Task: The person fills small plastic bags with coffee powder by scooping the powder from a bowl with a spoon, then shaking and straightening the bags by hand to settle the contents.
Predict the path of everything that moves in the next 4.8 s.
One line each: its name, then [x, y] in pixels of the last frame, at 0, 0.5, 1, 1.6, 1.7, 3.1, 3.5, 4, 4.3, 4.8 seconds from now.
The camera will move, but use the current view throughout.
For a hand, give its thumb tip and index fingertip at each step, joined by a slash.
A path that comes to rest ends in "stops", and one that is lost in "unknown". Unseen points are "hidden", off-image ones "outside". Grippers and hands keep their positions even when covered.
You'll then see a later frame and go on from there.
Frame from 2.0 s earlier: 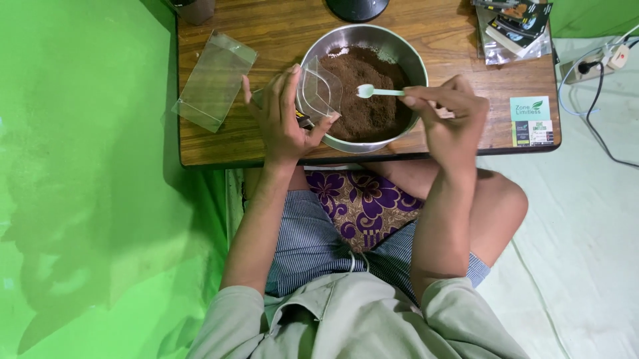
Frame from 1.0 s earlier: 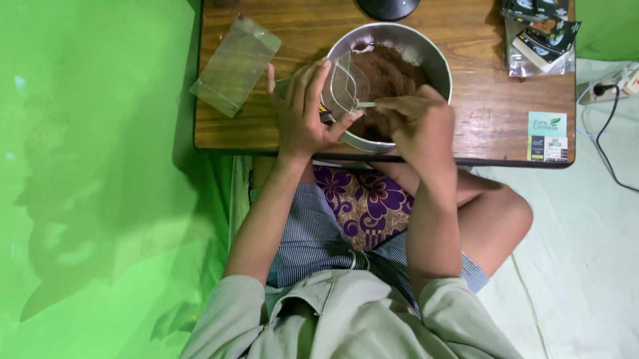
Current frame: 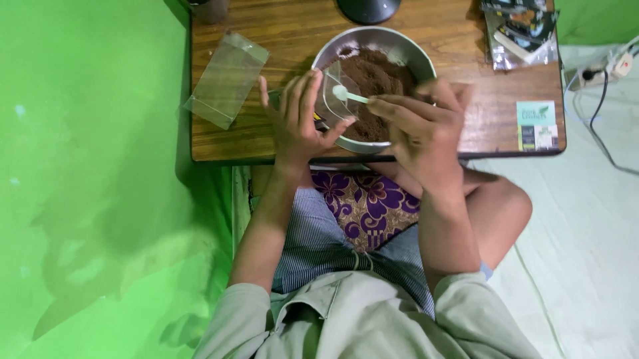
small pale green plastic spoon: [355, 98] [356, 115] [389, 114] [403, 102] [375, 105] [380, 111] [405, 116] [402, 114] [371, 138] [406, 132]
clear zip bag with black Kopi Bubuk label: [321, 101] [317, 108] [322, 97] [320, 100] [318, 106] [325, 102] [323, 111] [318, 119] [321, 125] [320, 124]
left hand: [354, 126]/[323, 75] [350, 128]/[320, 81] [356, 126]/[320, 76] [355, 128]/[323, 78] [354, 130]/[324, 81] [359, 129]/[325, 78] [354, 132]/[328, 88] [349, 136]/[318, 97] [347, 139]/[319, 101] [349, 145]/[321, 101]
right hand: [392, 104]/[370, 110] [373, 119]/[368, 120] [408, 118]/[405, 113] [429, 105]/[430, 108] [410, 109]/[399, 114] [393, 120]/[392, 117] [421, 128]/[430, 120] [430, 124]/[421, 126] [386, 143]/[381, 143] [424, 142]/[432, 135]

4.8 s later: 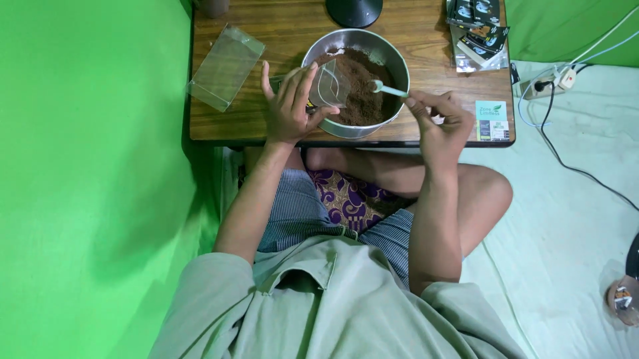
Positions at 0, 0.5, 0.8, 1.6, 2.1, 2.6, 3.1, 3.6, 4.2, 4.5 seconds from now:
small pale green plastic spoon: [390, 91] [337, 90] [376, 68] [359, 53] [351, 40] [384, 31] [343, 43] [355, 48] [385, 32] [346, 44]
clear zip bag with black Kopi Bubuk label: [313, 88] [313, 89] [299, 73] [298, 75] [310, 59] [308, 54] [310, 50] [311, 56] stops
left hand: [340, 109]/[314, 66] [340, 110]/[314, 67] [327, 85]/[290, 51] [329, 98]/[292, 51] [333, 82]/[302, 35] [333, 75]/[307, 36] [338, 75]/[314, 31] [334, 73]/[309, 34] stops
right hand: [406, 100]/[413, 92] [369, 96]/[348, 95] [398, 68]/[389, 58] [368, 37]/[362, 33] [367, 35]/[363, 23] [402, 29]/[410, 19] [375, 39]/[368, 52] [374, 40]/[366, 37] [408, 26]/[414, 18] [379, 50]/[372, 51]

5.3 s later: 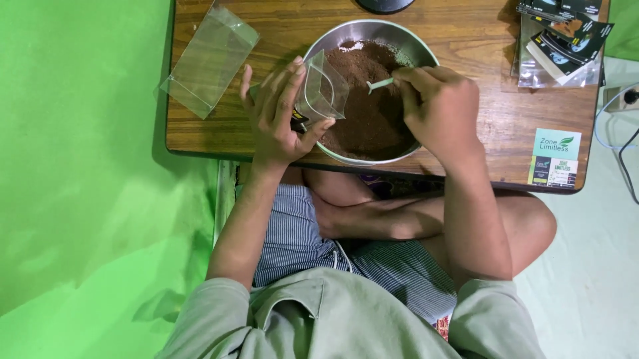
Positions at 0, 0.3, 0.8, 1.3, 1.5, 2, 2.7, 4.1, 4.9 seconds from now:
small pale green plastic spoon: [380, 84] [416, 72] [352, 91] [441, 70] [389, 88] [428, 75] [383, 100] [398, 93] [351, 61]
metal bowl of coffee powder: [370, 92] [370, 92] [370, 92] [370, 92] [370, 92] [370, 92] [370, 92] [370, 92] [313, 64]
clear zip bag with black Kopi Bubuk label: [306, 95] [307, 95] [307, 97] [307, 96] [311, 94] [311, 98] [310, 97] [238, 95] [258, 143]
left hand: [334, 116]/[303, 70] [336, 118]/[306, 71] [339, 117]/[307, 73] [337, 118]/[305, 72] [337, 119]/[307, 70] [338, 121]/[307, 74] [338, 120]/[309, 73] [232, 111]/[207, 57] [268, 178]/[242, 113]
right hand: [411, 79]/[398, 72] [445, 68]/[449, 61] [398, 106]/[387, 104] [471, 70]/[467, 59] [423, 83]/[408, 79] [465, 69]/[472, 59] [411, 105]/[402, 90] [422, 98]/[420, 86] [350, 126]/[383, 73]

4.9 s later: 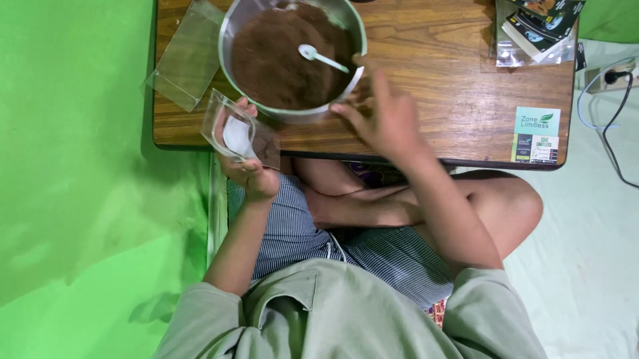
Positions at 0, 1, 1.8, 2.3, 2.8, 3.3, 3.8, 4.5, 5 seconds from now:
clear zip bag with black Kopi Bubuk label: [241, 133] [473, 78] [450, 84] [439, 83] [451, 81] [442, 92] [402, 83] [411, 86] [413, 96]
left hand: [252, 166]/[224, 105] [382, 109]/[373, 57] [392, 106]/[392, 73] [388, 100]/[389, 71] [388, 99]/[388, 70] [399, 114]/[393, 69] [403, 115]/[389, 75] [401, 125]/[393, 76] [397, 131]/[392, 74]
right hand: [335, 111]/[361, 54] [455, 108]/[457, 105] [439, 120]/[438, 119] [436, 119]/[437, 115] [449, 116]/[446, 109] [435, 123]/[430, 123] [404, 134]/[418, 124] [430, 123]/[460, 104] [433, 139]/[498, 68]

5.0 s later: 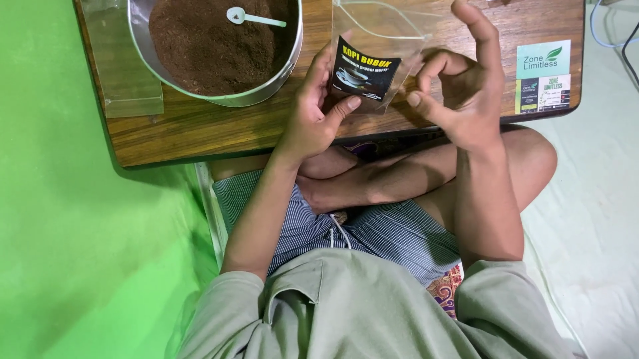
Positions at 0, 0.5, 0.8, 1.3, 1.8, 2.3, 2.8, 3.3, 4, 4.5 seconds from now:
clear zip bag with black Kopi Bubuk label: [369, 60] [369, 59] [361, 57] [367, 71] [363, 63] [362, 66] [355, 54] [372, 60] [372, 55] [363, 53]
left hand: [361, 103]/[339, 39] [358, 102]/[340, 37] [360, 104]/[341, 37] [375, 110]/[336, 32] [375, 112]/[327, 34] [378, 111]/[325, 37] [358, 90]/[335, 37] [364, 91]/[364, 45] [356, 84]/[360, 50] [355, 80]/[361, 50]
right hand: [400, 106]/[456, 8] [400, 110]/[463, 3] [394, 116]/[461, 7] [392, 122]/[448, 16] [390, 132]/[460, 16] [387, 99]/[391, 77] [367, 95]/[370, 82] [366, 87]/[369, 79] [379, 87]/[400, 67] [371, 111]/[459, 24]

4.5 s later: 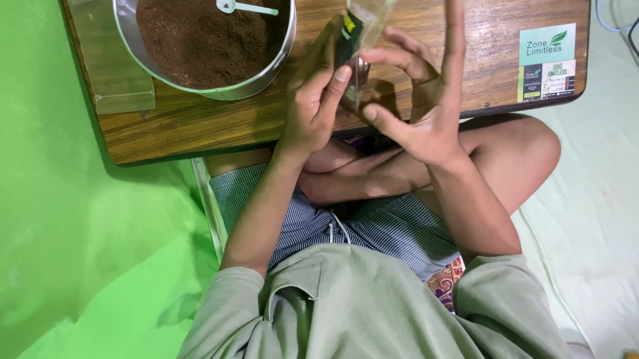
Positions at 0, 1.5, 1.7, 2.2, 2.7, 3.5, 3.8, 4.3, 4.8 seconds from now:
clear zip bag with black Kopi Bubuk label: [357, 42] [422, 17] [435, 1] outside outside outside outside outside outside
left hand: [350, 71]/[355, 39] [387, 66]/[393, 1] [423, 49]/outside [420, 18]/outside outside/[410, 4] [418, 11]/[408, 14] [412, 7]/[402, 16] [421, 29]/outside [414, 22]/outside
right hand: [367, 103]/[456, 7] [440, 26]/[459, 4] [442, 17]/[457, 1] [430, 12]/outside [438, 1]/outside [424, 39]/outside [405, 58]/outside [399, 46]/outside [425, 38]/[450, 7]

